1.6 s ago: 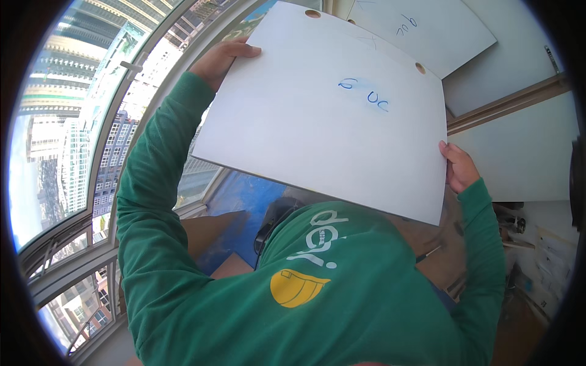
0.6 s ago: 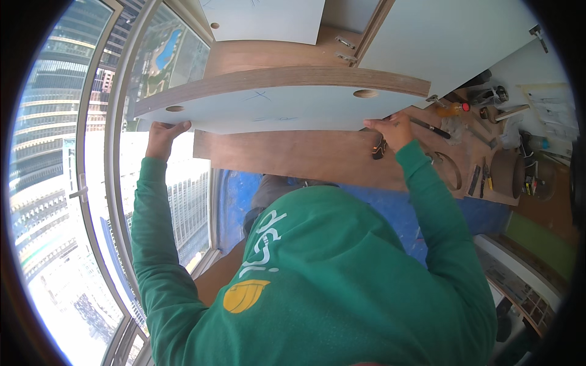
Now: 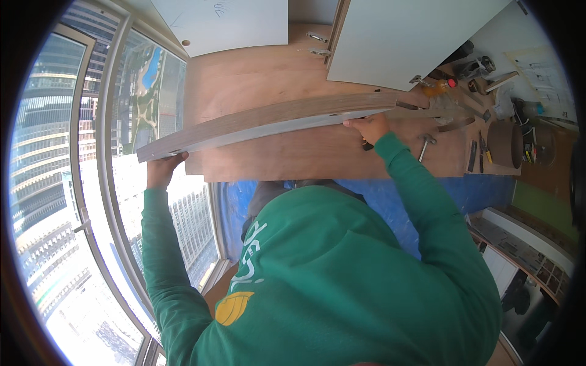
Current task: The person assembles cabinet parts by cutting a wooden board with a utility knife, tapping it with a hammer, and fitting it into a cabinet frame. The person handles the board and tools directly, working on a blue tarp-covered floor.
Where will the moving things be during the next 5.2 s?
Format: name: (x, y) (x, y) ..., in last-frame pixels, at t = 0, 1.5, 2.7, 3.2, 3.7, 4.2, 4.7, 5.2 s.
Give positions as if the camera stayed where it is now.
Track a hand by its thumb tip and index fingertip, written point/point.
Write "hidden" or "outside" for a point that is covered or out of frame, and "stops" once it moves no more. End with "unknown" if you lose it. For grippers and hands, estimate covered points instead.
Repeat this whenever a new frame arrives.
white cabinet door panel marked 6 UC: (270, 124) (328, 119) (319, 128) stops
black and yellow utility knife: (367, 144) (367, 144) (334, 141) (334, 141) (334, 140) (332, 145) (330, 153) (332, 139)
left hand: (185, 157)/(179, 141) (312, 120)/(314, 94) (333, 110)/(349, 86) (330, 109)/(346, 86) stops
right hand: (344, 122)/(352, 120) (352, 152)/(360, 152) (328, 146)/(328, 146) (328, 146)/(330, 142) (328, 145)/(332, 140) (327, 151)/(327, 149) (323, 157)/(328, 152) (328, 142)/(331, 138)

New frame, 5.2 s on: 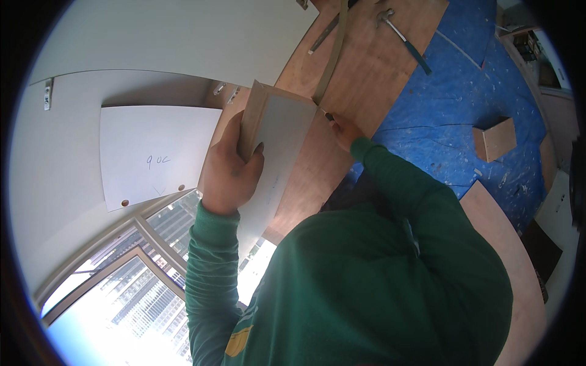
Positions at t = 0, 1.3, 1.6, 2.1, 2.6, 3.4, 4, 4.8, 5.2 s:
black and yellow utility knife: (330, 118) (337, 125) (330, 117) (330, 118) (338, 126) (338, 128) (329, 116) (339, 127) (329, 115)
right hand: (331, 122)/(332, 115) (340, 130)/(339, 123) (334, 122)/(331, 115) (332, 122)/(331, 116) (341, 129)/(340, 123) (338, 129)/(338, 123) (332, 119)/(331, 113) (342, 132)/(340, 124) (332, 120)/(330, 113)

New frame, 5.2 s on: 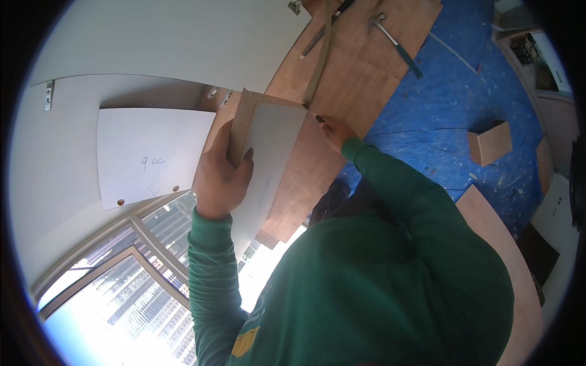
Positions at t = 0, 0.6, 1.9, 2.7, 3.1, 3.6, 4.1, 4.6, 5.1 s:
white cabinet door panel marked 6 UC: (262, 168) (262, 167) (280, 163) (266, 165) (269, 165) (260, 156) (259, 161) (259, 157) (260, 156)
black and yellow utility knife: (320, 119) (326, 129) (352, 85) stops
long wood-grain edge banding strip: (328, 27) (328, 27) (328, 27) outside outside outside outside hidden hidden
left hand: (246, 153)/(236, 121) (247, 153)/(237, 121) (287, 205)/(284, 158) (266, 188)/(256, 151) (266, 187)/(256, 150) (251, 175)/(239, 140) (247, 173)/(234, 142) (247, 173)/(235, 142) (252, 173)/(242, 142)
right hand: (322, 124)/(321, 117) (330, 129)/(329, 126) (298, 105)/(307, 103) (308, 103)/(309, 105) (320, 95)/(315, 91) (341, 85)/(336, 76) (374, 73)/(372, 69) unknown

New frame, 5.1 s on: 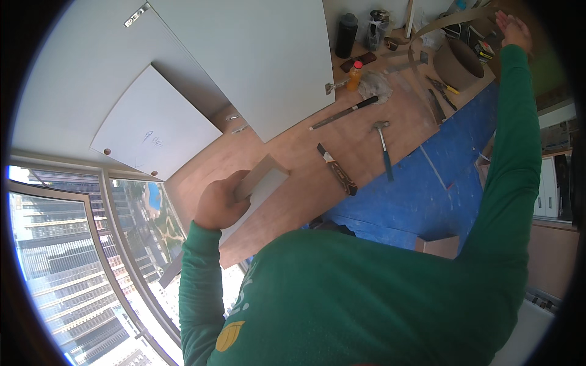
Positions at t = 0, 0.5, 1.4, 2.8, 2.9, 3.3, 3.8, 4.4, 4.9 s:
white cabinet door panel marked 6 UC: (256, 189) (252, 192) (249, 203) (243, 204) (245, 204) (250, 202) (252, 199) (274, 175) (266, 177)
long wood-grain edge banding strip: (426, 29) (390, 100) stops
left hand: (245, 198)/(249, 173) (246, 199)/(249, 176) (251, 196)/(240, 179) (251, 193)/(240, 177) (251, 193)/(239, 177) (251, 193)/(240, 176) (250, 197)/(245, 170) (273, 185)/(278, 171) (270, 187)/(264, 161)
right hand: (506, 15)/(510, 17) (470, 85)/(464, 83) (370, 138)/(366, 140) (261, 192)/(267, 146) (263, 195)/(268, 148) (275, 208)/(271, 168) (287, 178)/(291, 179) (350, 116)/(350, 107) (353, 113)/(348, 103)

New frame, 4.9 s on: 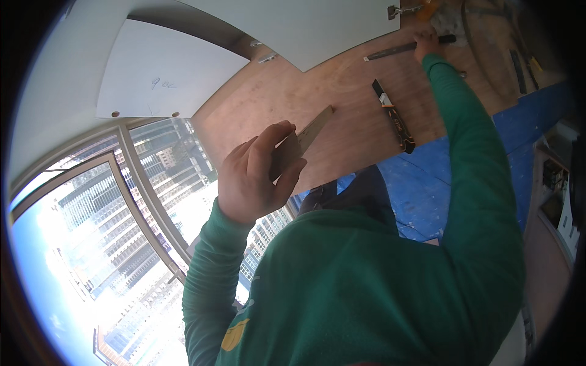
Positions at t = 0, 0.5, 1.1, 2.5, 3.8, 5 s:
white cabinet door panel marked 6 UC: (291, 151) (304, 137) (309, 158) (332, 154) (334, 164) (315, 169)
metal file with black handle: (408, 47) (415, 52) (410, 138) (264, 302) (287, 326) (357, 221)
left hand: (297, 162)/(287, 130) (297, 162)/(306, 147) (304, 175)/(304, 141) (321, 169)/(316, 151) (324, 179)/(317, 163) (318, 183)/(319, 154)
right hand: (421, 47)/(414, 33) (422, 53)/(416, 43) (419, 128)/(417, 119) (343, 246)/(356, 203) (357, 204)/(362, 161) (333, 191)/(326, 145)

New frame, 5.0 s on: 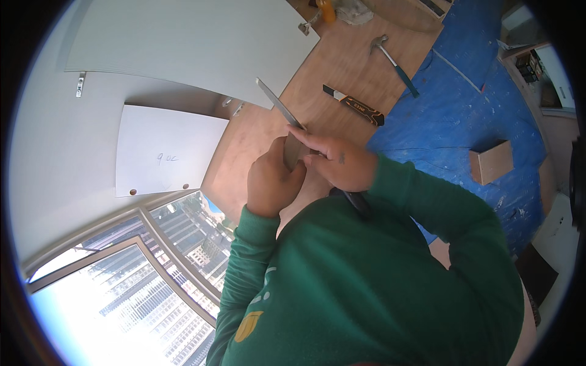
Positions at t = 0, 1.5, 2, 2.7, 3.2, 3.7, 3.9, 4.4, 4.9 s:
white cabinet door panel marked 6 UC: (292, 154) (283, 153) (280, 153) (280, 155) (278, 158) (277, 158) (276, 158) (292, 144) (270, 164)
metal file with black handle: (307, 137) (328, 154) (324, 145) (325, 142) (331, 147) (325, 142) (327, 144) (364, 105) (280, 131)
left hand: (300, 163)/(290, 141) (311, 164)/(303, 154) (314, 165)/(305, 149) (318, 167)/(309, 146) (317, 166)/(308, 151) (319, 167)/(309, 154) (317, 167)/(307, 152) (300, 161)/(289, 135) (267, 147)/(249, 122)
right hand: (312, 162)/(292, 132) (348, 180)/(333, 143) (342, 170)/(329, 139) (341, 170)/(329, 137) (340, 166)/(328, 134) (340, 167)/(327, 135) (337, 164)/(325, 133) (355, 119)/(339, 95) (297, 157)/(264, 128)

